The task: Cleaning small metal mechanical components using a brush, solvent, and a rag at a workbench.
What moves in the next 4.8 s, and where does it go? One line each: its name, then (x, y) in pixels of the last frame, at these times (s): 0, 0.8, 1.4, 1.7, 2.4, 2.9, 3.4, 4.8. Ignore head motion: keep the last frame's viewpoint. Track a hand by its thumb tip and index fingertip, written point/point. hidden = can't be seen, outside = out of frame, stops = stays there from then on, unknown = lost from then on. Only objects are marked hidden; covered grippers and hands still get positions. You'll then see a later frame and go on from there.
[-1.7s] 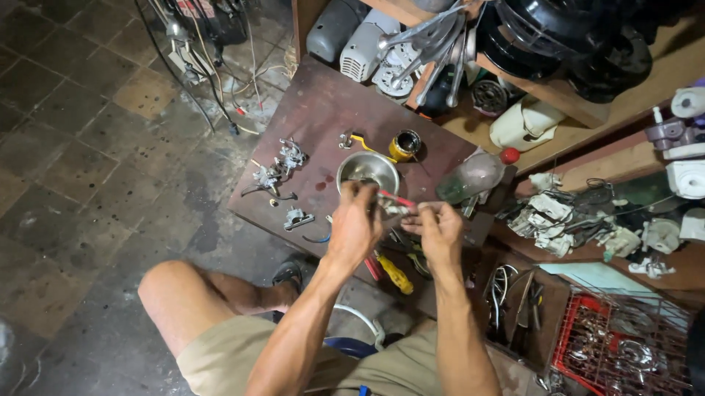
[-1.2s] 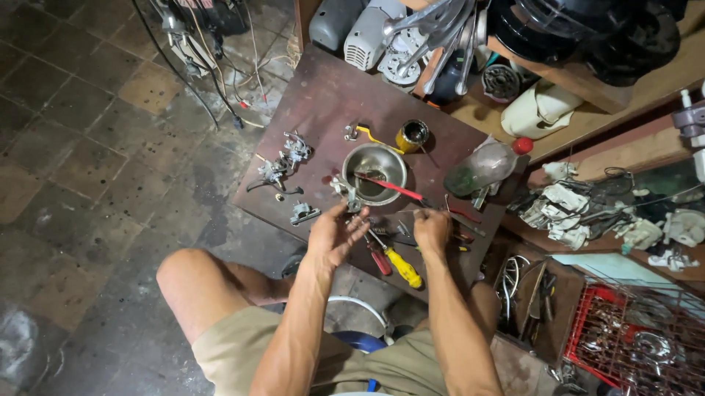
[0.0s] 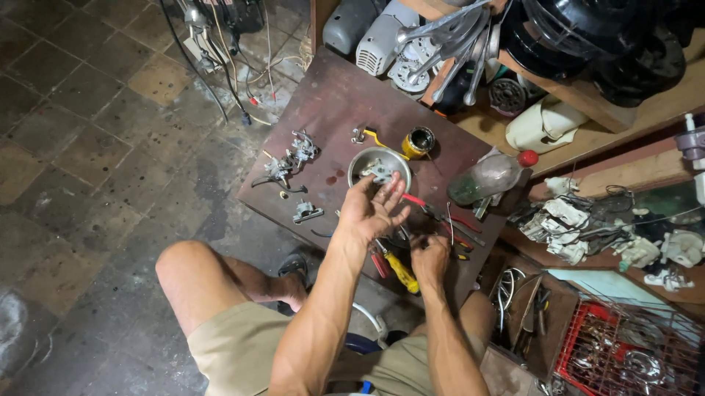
red toothbrush: (412, 199) (382, 187) (382, 196) (386, 191) (397, 179) (381, 192) (385, 190) (377, 194)
small metal valve assembly: (378, 174) (349, 180) (356, 182) (361, 180) (371, 182) (373, 191) (373, 195) (356, 179)
left hand: (376, 176)/(385, 180) (345, 169)/(350, 174) (343, 168)/(351, 175) (351, 172)/(357, 175) (359, 170)/(369, 178) (366, 179)/(370, 187) (368, 178)/(371, 185) (360, 173)/(357, 172)
right hand: (415, 235)/(419, 240) (391, 195)/(389, 190) (391, 207)/(396, 204) (406, 210)/(401, 201) (411, 199)/(406, 191) (394, 207)/(390, 201) (400, 210)/(393, 202) (390, 210)/(387, 203)

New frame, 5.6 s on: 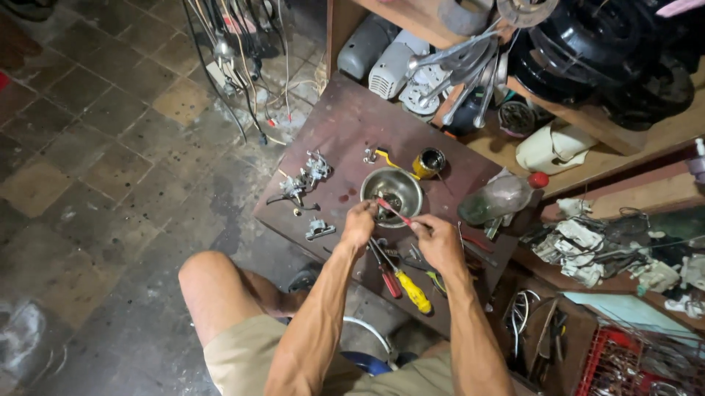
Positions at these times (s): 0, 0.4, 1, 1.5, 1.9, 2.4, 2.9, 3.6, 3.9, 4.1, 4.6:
red toothbrush: (397, 213) (400, 214) (411, 208) (399, 212) (410, 214) (418, 217) stops
small metal valve assembly: (374, 209) (375, 208) (370, 201) (372, 196) (366, 197) (370, 190) (389, 195) (396, 200) stops
plastic bottle with red cap: (499, 198) (499, 198) (499, 198) (499, 198) (499, 198) (499, 198) (498, 188) (508, 187) stops
left hand: (376, 203)/(380, 203) (375, 205)/(388, 209) (365, 194)/(371, 196) (379, 206)/(377, 201) (371, 207)/(369, 199) (373, 190)/(372, 191) (390, 199)/(389, 191) (391, 209)/(396, 203) stops
right hand: (414, 226)/(409, 220) (415, 227)/(407, 220) (422, 221)/(420, 215) (411, 225)/(407, 219) (419, 225)/(417, 220) (467, 209)/(506, 220) (468, 202)/(512, 182) (488, 202)/(470, 176) (492, 193)/(469, 174) (488, 193)/(469, 174) (481, 194)/(463, 176)

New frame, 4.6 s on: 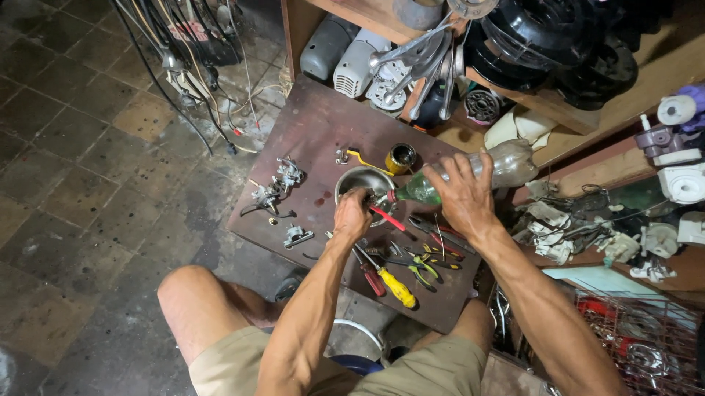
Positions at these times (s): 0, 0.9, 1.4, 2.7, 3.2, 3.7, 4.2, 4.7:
small metal valve assembly: (372, 200) (371, 199) (366, 196) (367, 191) (370, 194) (373, 194) (384, 180) (379, 188)
plastic bottle with red cap: (470, 174) (467, 170) (470, 169) (475, 170) (479, 160) (472, 173) (453, 189) (459, 190)
left hand: (366, 208)/(372, 201) (374, 198)/(376, 192) (370, 190)/(374, 195) (370, 198)/(366, 197) (370, 207)/(371, 185) (373, 203)/(372, 184) (385, 183)/(385, 171) (374, 194)/(376, 184)
right hand: (447, 186)/(428, 171) (446, 180)/(423, 167) (445, 179)/(426, 167) (451, 176)/(431, 166) (456, 167)/(434, 157) (456, 194)/(437, 162) (439, 210)/(470, 171) (437, 210)/(476, 187)

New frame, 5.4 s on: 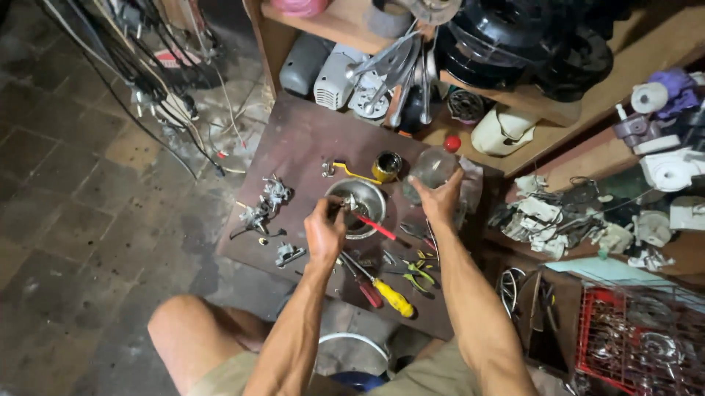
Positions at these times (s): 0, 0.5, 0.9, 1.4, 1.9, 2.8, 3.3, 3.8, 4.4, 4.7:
small metal valve assembly: (347, 205) (352, 206) (329, 197) (335, 204) (363, 213) (348, 250) (336, 248) (393, 272) (352, 271) (340, 260)
pale pink rag: (470, 181) (470, 181) (453, 188) (463, 180) (492, 254) (350, 316) (313, 377) (371, 390) outside outside
left hand: (344, 211)/(342, 200) (350, 210)/(348, 201) (331, 196)/(320, 196) (338, 202)/(325, 195) (363, 212)/(348, 213) (335, 235)/(337, 240) (330, 251)/(318, 251) (382, 275)/(367, 268) (348, 272)/(334, 270) (334, 259)/(332, 258)
right hand: (414, 184)/(450, 170) (439, 204)/(452, 193) (459, 187)/(471, 182) (466, 188)/(471, 186) (519, 218)/(516, 197) (390, 264)/(385, 257) (369, 273)/(373, 263) (404, 287)/(411, 284) (381, 295)/(377, 286) (381, 283)/(381, 267)

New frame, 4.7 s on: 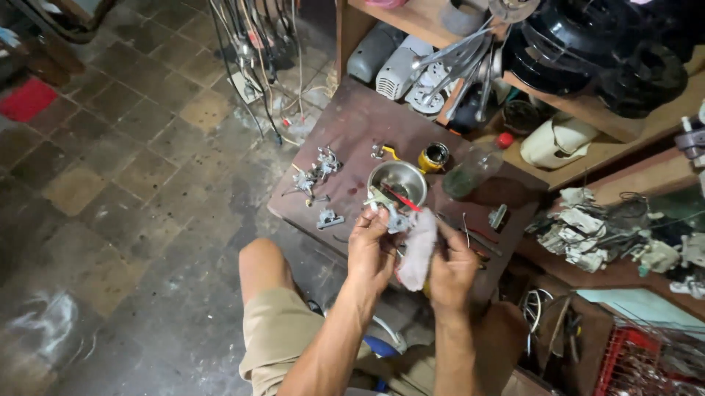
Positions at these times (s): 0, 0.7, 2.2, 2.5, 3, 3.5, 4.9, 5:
small metal valve assembly: (390, 211) (392, 209) (407, 221) (413, 239) (409, 228) (399, 219) (404, 227) (402, 228)
pale pink rag: (418, 249) (428, 249) (439, 243) (425, 258) (444, 246) (443, 244) (455, 232) (463, 230)
left hand: (385, 209)/(382, 209) (391, 221)/(393, 206) (398, 223)/(406, 212) (406, 230)/(416, 222) (398, 226)/(404, 219) (392, 226)/(392, 225) (379, 231)/(392, 227) (372, 232)/(388, 226)
right hand: (426, 232)/(428, 219) (434, 238)/(440, 228) (448, 234)/(452, 230) (428, 239)/(423, 247) (465, 232)/(458, 231) (446, 241)/(447, 244) (465, 243)/(461, 240) (475, 231)/(468, 232)

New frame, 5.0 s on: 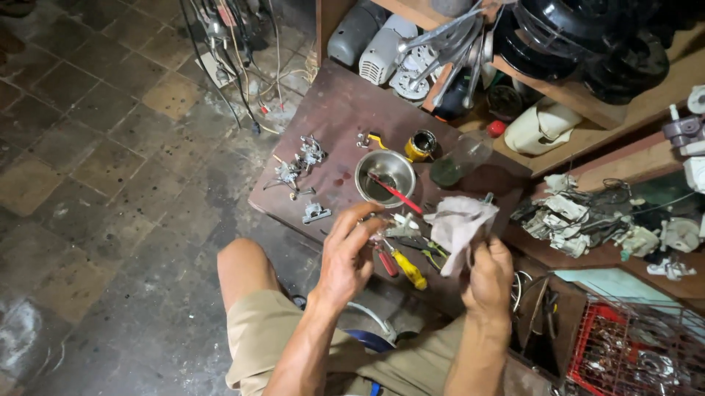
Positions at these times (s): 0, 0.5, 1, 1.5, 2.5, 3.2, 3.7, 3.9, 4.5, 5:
small metal valve assembly: (401, 228) (401, 251) (407, 248) (412, 243) (365, 216) (369, 225) (376, 215) (380, 218) (361, 206) (366, 205)
pale pink rag: (460, 225) (425, 254) (430, 256) (438, 241) (405, 219) (450, 199) (383, 257) (406, 231) (417, 225) (404, 236)
left hand: (369, 232)/(387, 226) (404, 261)/(411, 257) (402, 260)/(413, 257) (400, 251)/(409, 249) (349, 209)/(364, 201) (357, 208)/(373, 214) (364, 212)/(370, 207) (363, 211)/(369, 212) (351, 210)/(356, 210) (355, 207)/(361, 206)
right hand: (473, 226)/(466, 228) (419, 259)/(414, 244) (421, 247)/(419, 252) (438, 225)/(427, 236) (408, 218)/(409, 202) (482, 188)/(459, 200) (385, 219)/(382, 230) (407, 210)/(397, 215) (445, 202)/(429, 216) (414, 216)/(423, 209)

